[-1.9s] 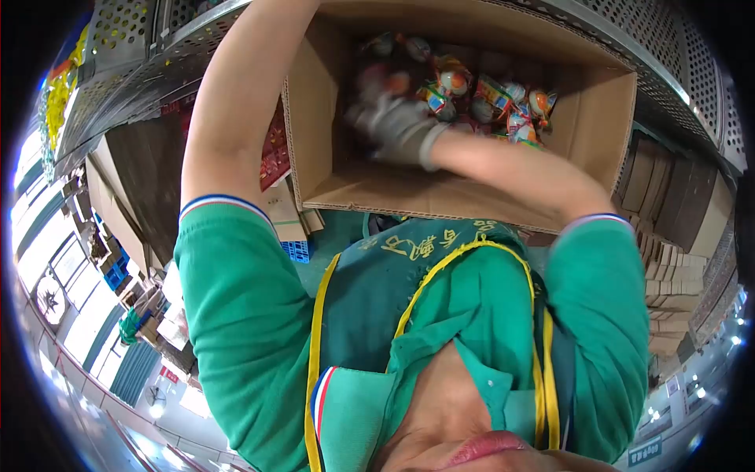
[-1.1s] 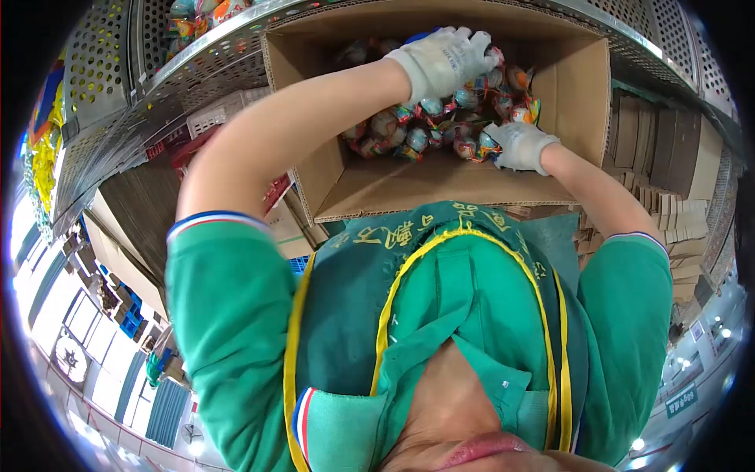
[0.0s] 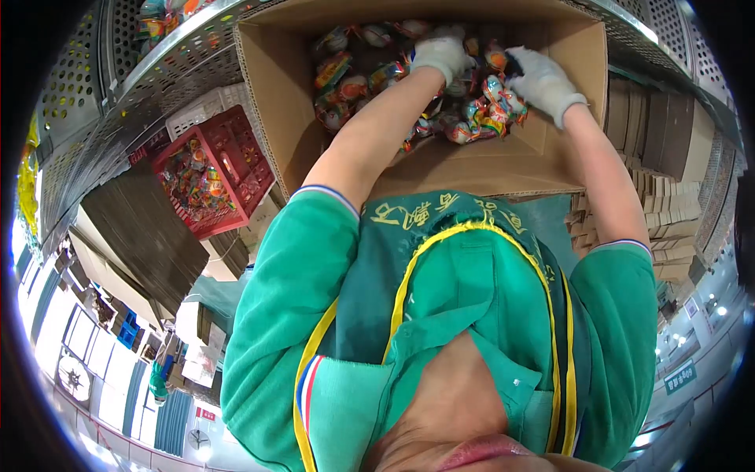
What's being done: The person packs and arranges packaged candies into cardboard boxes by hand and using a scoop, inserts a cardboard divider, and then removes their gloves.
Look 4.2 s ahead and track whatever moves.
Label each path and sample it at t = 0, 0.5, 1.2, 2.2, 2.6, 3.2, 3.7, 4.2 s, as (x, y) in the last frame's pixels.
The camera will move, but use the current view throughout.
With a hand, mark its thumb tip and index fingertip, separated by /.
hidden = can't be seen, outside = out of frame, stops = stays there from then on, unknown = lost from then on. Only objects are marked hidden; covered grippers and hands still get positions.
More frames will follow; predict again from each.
orange wrapped candy: (497, 60) (504, 77) (498, 63) hidden hidden hidden hidden hidden
left hand: (472, 60)/(462, 34) (457, 85)/(461, 57) (358, 70)/(342, 39) (229, 118)/(210, 92) (371, 75)/(373, 54) (389, 47)/(388, 41) (419, 92)/(417, 78) (416, 89)/(413, 85)
right hand: (515, 77)/(513, 53) (534, 66)/(519, 45) (495, 51)/(483, 25) (406, 80)/(390, 69) (397, 65)/(386, 44) (441, 67)/(437, 44) (496, 46)/(496, 33) (463, 95)/(455, 70)

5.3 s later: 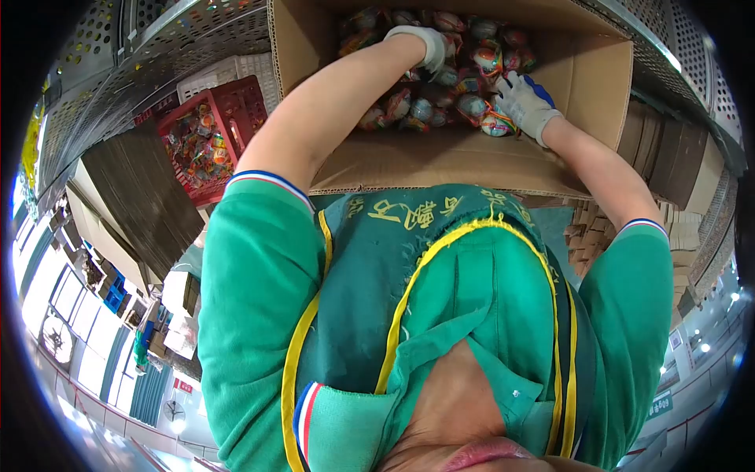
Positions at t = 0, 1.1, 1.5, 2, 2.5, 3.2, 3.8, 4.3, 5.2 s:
left hand: (430, 71)/(432, 63) (479, 82)/(488, 78) (480, 81)/(487, 75) (486, 81)/(490, 77) (485, 98)/(489, 91) (506, 124)/(507, 122) (421, 69)/(415, 64) (428, 125)/(429, 116) (445, 93)/(449, 88)
right hand: (510, 102)/(504, 95) (530, 72)/(525, 53) (514, 78)/(517, 66) (513, 101)/(509, 94) (525, 88)/(529, 85) (537, 95)/(544, 83) (473, 124)/(468, 114) (455, 75)/(449, 73) (469, 90)/(467, 88)

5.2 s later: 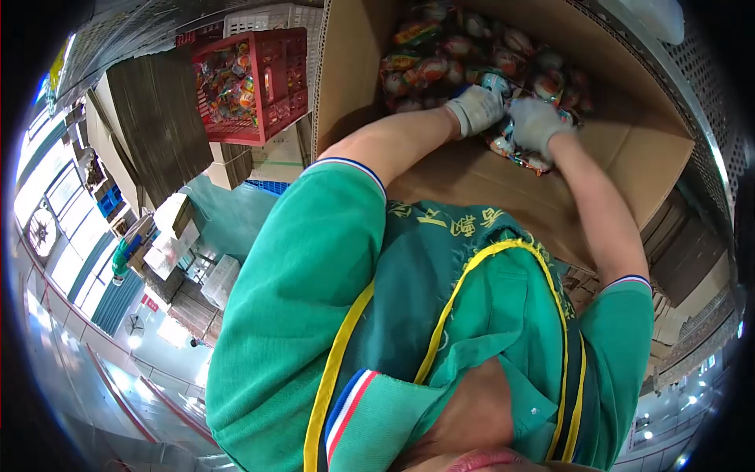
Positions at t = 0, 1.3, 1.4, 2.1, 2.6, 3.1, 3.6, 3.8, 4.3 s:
left hand: (492, 112)/(498, 108) (421, 107)/(412, 87) (418, 101)/(411, 82) (412, 106)/(416, 95) (407, 110)/(408, 102) (428, 58)/(428, 47) (470, 64)/(472, 56) (527, 159)/(548, 134) (515, 160)/(527, 136)
right hand: (517, 118)/(516, 115) (432, 73)/(423, 64) (448, 113)/(436, 101) (460, 115)/(459, 96) (449, 111)/(455, 97) (474, 84)/(471, 74) (685, 151)/(677, 116) (711, 248)/(722, 231) (693, 297)/(704, 318)

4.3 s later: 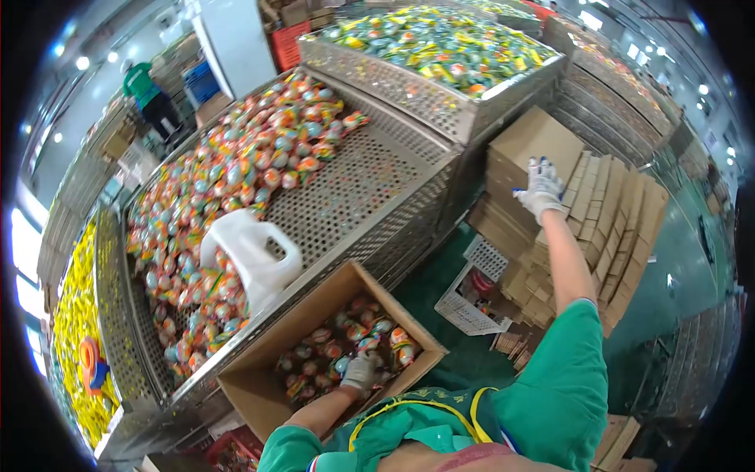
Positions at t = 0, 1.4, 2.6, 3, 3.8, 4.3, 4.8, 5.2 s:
left hand: (384, 373)/(374, 358) (445, 378)/(450, 369) (612, 320)/(611, 319) (684, 297)/(684, 295) (688, 244)/(687, 243) (686, 225)/(684, 225) (702, 233)/(701, 232) (705, 232)/(704, 231)
right hand: (517, 191)/(535, 160) (443, 415)/(438, 401) (639, 360)/(640, 357) (646, 356)/(644, 357) (687, 281)/(686, 283) (701, 242)/(700, 242) (703, 262)/(703, 264) (708, 251)/(708, 252)

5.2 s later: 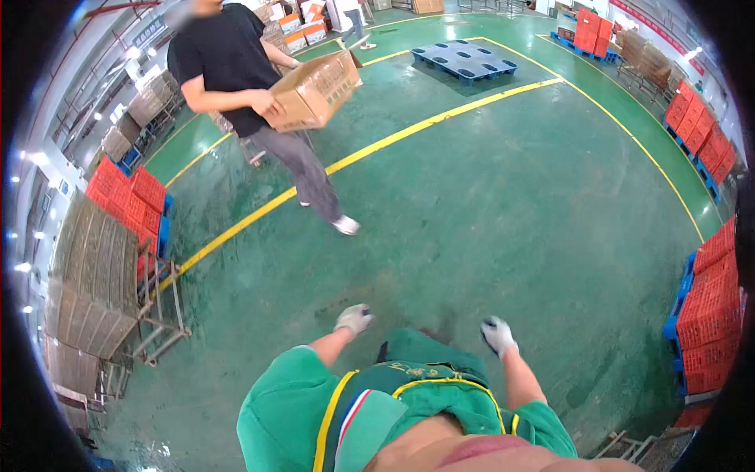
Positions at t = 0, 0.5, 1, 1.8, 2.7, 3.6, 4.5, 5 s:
left hand: (371, 316)/(367, 311) (475, 232)/(470, 233) (503, 183)/(503, 185) (552, 110)/(551, 111) (545, 78)/(544, 79) (556, 79)/(556, 80) (554, 59)/(552, 61) (544, 60)/(544, 64)
right hand: (485, 324)/(487, 319) (561, 278)/(561, 281) (606, 59)/(600, 59) (591, 110)/(589, 111) (572, 76)/(572, 79) (569, 57)/(566, 58) (559, 49)/(557, 52) (563, 61)/(559, 62)

